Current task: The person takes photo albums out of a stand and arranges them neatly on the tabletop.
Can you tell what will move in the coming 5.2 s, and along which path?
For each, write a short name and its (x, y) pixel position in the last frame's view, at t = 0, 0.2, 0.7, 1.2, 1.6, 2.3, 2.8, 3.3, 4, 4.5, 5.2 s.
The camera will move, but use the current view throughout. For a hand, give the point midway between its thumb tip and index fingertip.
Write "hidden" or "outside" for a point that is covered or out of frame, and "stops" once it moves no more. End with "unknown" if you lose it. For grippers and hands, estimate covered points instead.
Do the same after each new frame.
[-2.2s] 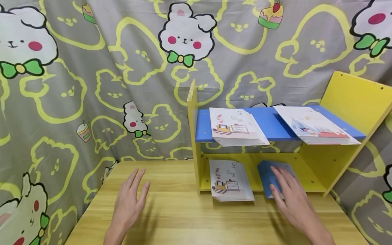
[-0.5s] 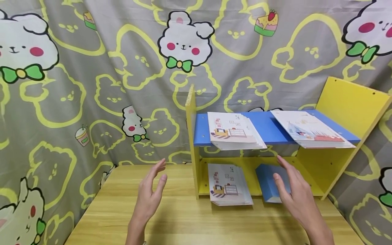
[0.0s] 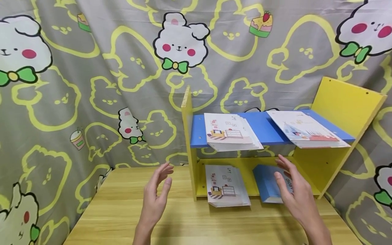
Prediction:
left hand: (169, 171) (171, 171) (179, 170) (186, 165) (189, 162) (194, 156) (197, 151) (199, 146) (202, 139) (204, 134) (207, 131)
right hand: (279, 166) (278, 166) (273, 165) (270, 162) (270, 159) (268, 155) (268, 151) (264, 148) (261, 142) (258, 139) (255, 135)

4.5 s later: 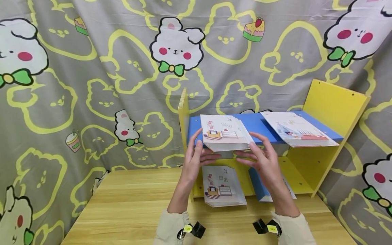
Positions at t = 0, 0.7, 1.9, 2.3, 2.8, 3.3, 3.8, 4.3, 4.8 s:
white photo album with room illustration: (224, 131) (224, 131) (223, 129) (223, 130) (223, 133) (223, 136) (223, 139) (224, 143) (223, 146)
left hand: (201, 134) (204, 131) (204, 135) (205, 139) (204, 144) (204, 150) (204, 156) (205, 160) (205, 165)
right hand: (253, 139) (249, 135) (245, 139) (245, 142) (245, 147) (246, 151) (245, 156) (245, 160) (244, 163)

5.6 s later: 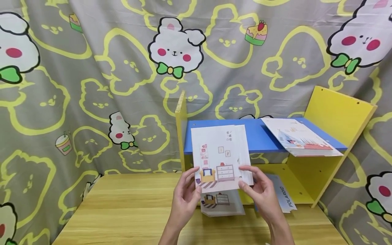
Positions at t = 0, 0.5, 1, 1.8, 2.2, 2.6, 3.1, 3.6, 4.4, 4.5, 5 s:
white photo album with room illustration: (220, 158) (220, 157) (219, 157) (216, 157) (216, 157) (216, 157) (214, 157) (210, 157) (204, 158) (203, 156) (201, 155)
left hand: (200, 179) (199, 178) (197, 178) (194, 179) (194, 179) (192, 179) (190, 179) (184, 180) (178, 181) stops
right hand: (241, 176) (242, 176) (241, 175) (239, 177) (239, 177) (238, 177) (237, 178) (232, 179) (227, 179) stops

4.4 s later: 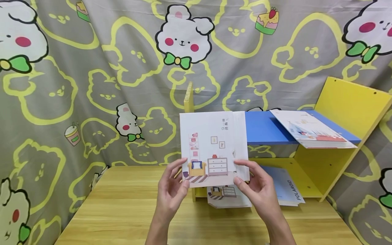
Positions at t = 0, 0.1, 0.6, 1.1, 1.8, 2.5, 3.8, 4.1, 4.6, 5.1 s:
white photo album with room illustration: (213, 149) (211, 148) (210, 147) (202, 147) (194, 148) (184, 149) (165, 150) (161, 151) (153, 151) (146, 150)
left hand: (187, 172) (187, 171) (185, 172) (176, 173) (166, 173) (155, 175) (137, 176) (132, 176) (124, 176) (116, 177)
right hand: (236, 171) (235, 170) (235, 169) (227, 170) (219, 170) (209, 173) (191, 174) (187, 174) (178, 175) (171, 175)

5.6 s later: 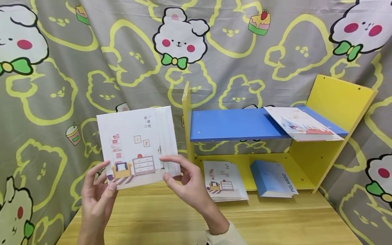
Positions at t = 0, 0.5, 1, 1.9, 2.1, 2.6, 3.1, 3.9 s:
white photo album with room illustration: (137, 148) (133, 148) (128, 146) (122, 148) (121, 147) (121, 146) (124, 144) (129, 145)
left hand: (109, 173) (105, 173) (100, 170) (92, 170) (91, 170) (93, 167) (98, 164) (102, 162)
right hand: (162, 169) (157, 169) (151, 166) (143, 166) (141, 165) (141, 163) (143, 160) (145, 160)

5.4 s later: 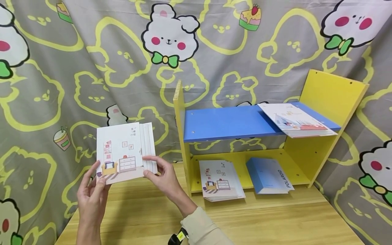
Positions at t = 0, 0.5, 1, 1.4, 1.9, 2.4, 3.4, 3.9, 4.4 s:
white photo album with room illustration: (126, 152) (126, 154) (127, 155) (127, 156) (128, 157) (128, 158) (130, 160) stops
left hand: (99, 171) (100, 171) (101, 173) (102, 173) (102, 174) (103, 175) (106, 175) stops
right hand: (142, 166) (143, 167) (143, 167) (144, 168) (144, 170) (145, 171) stops

